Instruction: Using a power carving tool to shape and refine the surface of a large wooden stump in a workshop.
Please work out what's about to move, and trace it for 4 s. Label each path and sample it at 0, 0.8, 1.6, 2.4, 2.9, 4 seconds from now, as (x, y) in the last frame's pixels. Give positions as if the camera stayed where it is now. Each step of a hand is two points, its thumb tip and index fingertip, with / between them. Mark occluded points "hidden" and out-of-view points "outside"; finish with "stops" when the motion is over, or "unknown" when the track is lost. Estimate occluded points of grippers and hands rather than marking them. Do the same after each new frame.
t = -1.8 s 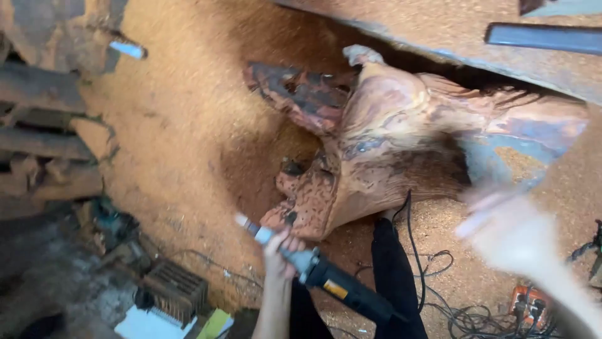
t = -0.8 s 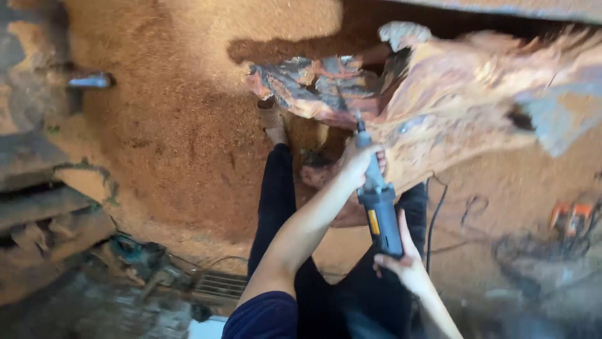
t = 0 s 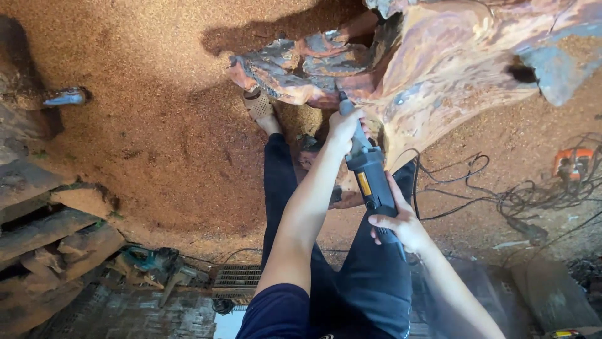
grey and black electric die grinder: (365, 163) (369, 162) (367, 157) (367, 169) (365, 166) (379, 174)
left hand: (367, 114)/(363, 116) (370, 110)/(367, 116) (362, 106)/(359, 112) (364, 119)/(360, 119) (361, 116)/(356, 119) (390, 122)/(382, 123)
right hand: (369, 221)/(385, 173) (373, 222)/(391, 174) (378, 217)/(390, 168) (373, 230)/(388, 181) (374, 228)/(386, 179) (376, 233)/(399, 188)

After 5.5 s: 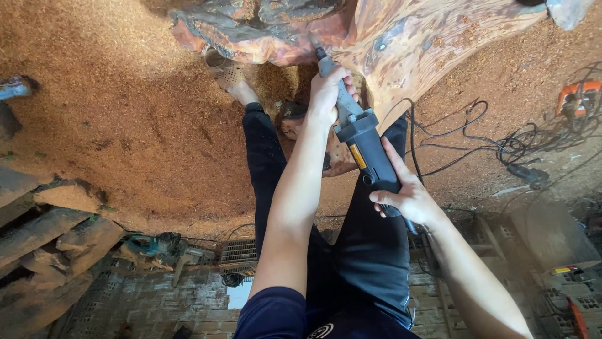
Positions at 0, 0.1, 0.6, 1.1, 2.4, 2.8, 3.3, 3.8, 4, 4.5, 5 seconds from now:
grey and black electric die grinder: (358, 130) (359, 130) (362, 145) (379, 141) (380, 135) (380, 135) (379, 131) (378, 131) (374, 131) (366, 133) (365, 134)
left hand: (349, 70)/(344, 73) (349, 70)/(344, 73) (352, 81)/(351, 78) (375, 77)/(369, 75) (359, 78)/(356, 78) (369, 73)/(365, 70) (360, 75)/(365, 68) (357, 75)/(355, 80) (354, 76)/(360, 71) (347, 77)/(343, 74) (345, 77)/(342, 77)
right hand: (372, 197)/(383, 137) (373, 197)/(384, 136) (374, 213)/(382, 156) (387, 206)/(400, 154) (399, 194)/(403, 143) (392, 196)/(403, 142) (400, 194)/(407, 139) (401, 193)/(403, 137) (398, 193)/(400, 137) (389, 191)/(391, 138) (388, 192)/(389, 140)

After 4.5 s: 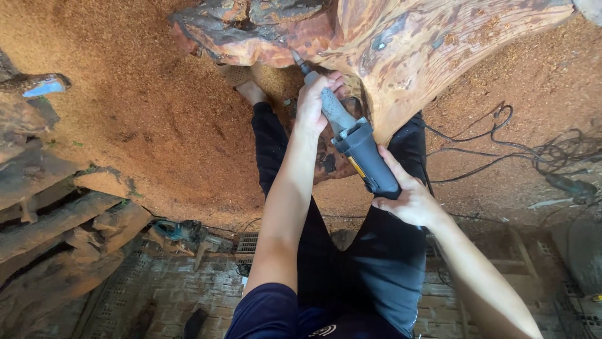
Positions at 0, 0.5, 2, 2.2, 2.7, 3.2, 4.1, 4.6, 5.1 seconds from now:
grey and black electric die grinder: (354, 139) (351, 140) (369, 143) (366, 143) (363, 149) (379, 142) (379, 143) (371, 142) (360, 143)
left hand: (337, 79)/(337, 76) (334, 79)/(333, 79) (377, 55)/(377, 44) (369, 63)/(370, 55) (352, 74)/(352, 71) (370, 74)/(367, 68) (367, 73)/(366, 63) (359, 74)/(358, 73) (358, 71)/(355, 67)
right hand: (372, 203)/(377, 146) (369, 204)/(375, 148) (351, 219)/(386, 162) (352, 218)/(383, 160) (368, 221)/(391, 161) (388, 209)/(407, 153) (385, 212)/(405, 154) (384, 211)/(399, 152) (361, 216)/(382, 159)

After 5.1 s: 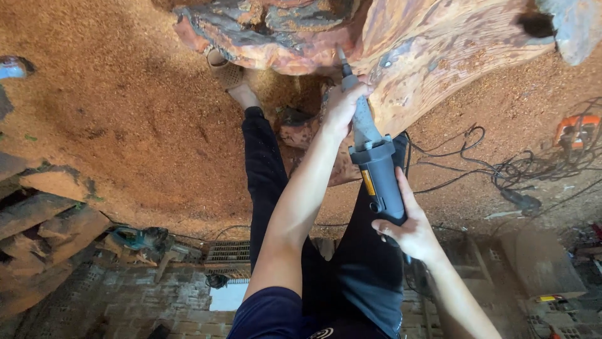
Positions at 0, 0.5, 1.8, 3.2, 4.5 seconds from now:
grey and black electric die grinder: (373, 154) (372, 152) (346, 149) (411, 118) (393, 124)
left hand: (374, 86)/(368, 82) (370, 85)/(367, 79) (355, 68)/(374, 65) (424, 12)/(424, 15) (405, 31)/(425, 11)
right hand: (374, 225)/(395, 170) (377, 221)/(395, 164) (342, 232)/(376, 169) (399, 222)/(451, 141) (374, 218)/(424, 145)

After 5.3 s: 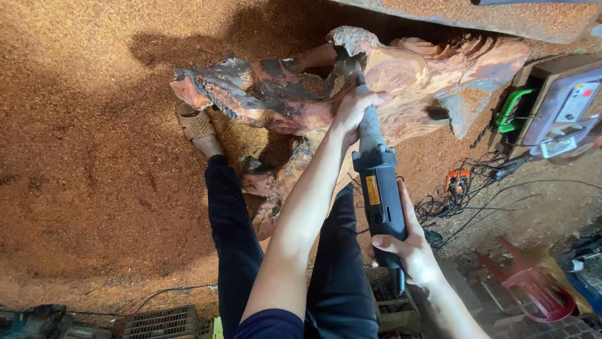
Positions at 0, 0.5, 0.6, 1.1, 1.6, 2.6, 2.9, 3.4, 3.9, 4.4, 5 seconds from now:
grey and black electric die grinder: (375, 164) (379, 183) (388, 178) (396, 175) (392, 177) (387, 188) (385, 188) (373, 196) (364, 195) (362, 194) (353, 199)
left hand: (381, 99)/(389, 96) (369, 122)/(376, 113) (379, 116)/(385, 105) (386, 113)/(388, 110) (381, 117)/(384, 110) (369, 134)/(374, 123) (366, 135)/(371, 125) (361, 142)/(363, 132) (361, 140)/(363, 141) (363, 134)/(365, 130) (352, 144)/(353, 145)
right hand: (376, 239)/(403, 180) (395, 257)/(407, 192) (400, 257)/(414, 192) (410, 249)/(425, 185) (408, 252)/(420, 187) (414, 257)/(418, 196) (409, 258)/(412, 199) (387, 264)/(399, 207) (367, 263)/(388, 210) (359, 263)/(385, 210) (358, 261)/(377, 210)

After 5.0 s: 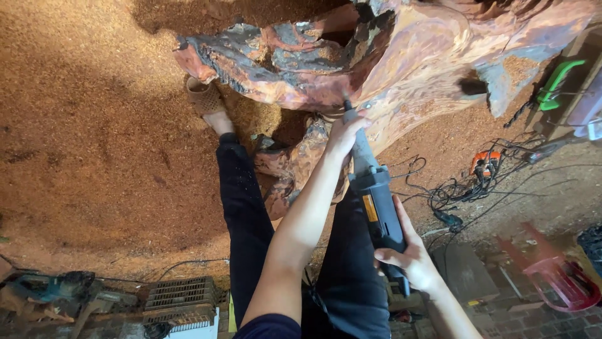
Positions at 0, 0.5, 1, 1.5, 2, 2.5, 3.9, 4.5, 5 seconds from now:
grey and black electric die grinder: (371, 183) (374, 182) (370, 181) (365, 179) (359, 190) (351, 186) (383, 181) (380, 182) (379, 184)
left hand: (372, 121)/(373, 123) (373, 123)/(373, 126) (370, 120)/(365, 116) (365, 118)/(359, 111) (357, 131)/(356, 127) (339, 136)/(343, 133) (384, 111)/(387, 111) (377, 120)/(376, 114) (377, 122)/(375, 115)
right hand: (374, 251)/(398, 196) (381, 247)/(401, 194) (377, 251)/(392, 197) (372, 245)/(389, 195) (373, 253)/(379, 197) (570, 314)/(517, 331) (400, 225)/(388, 216) (396, 226)/(384, 217) (395, 228)/(383, 216)

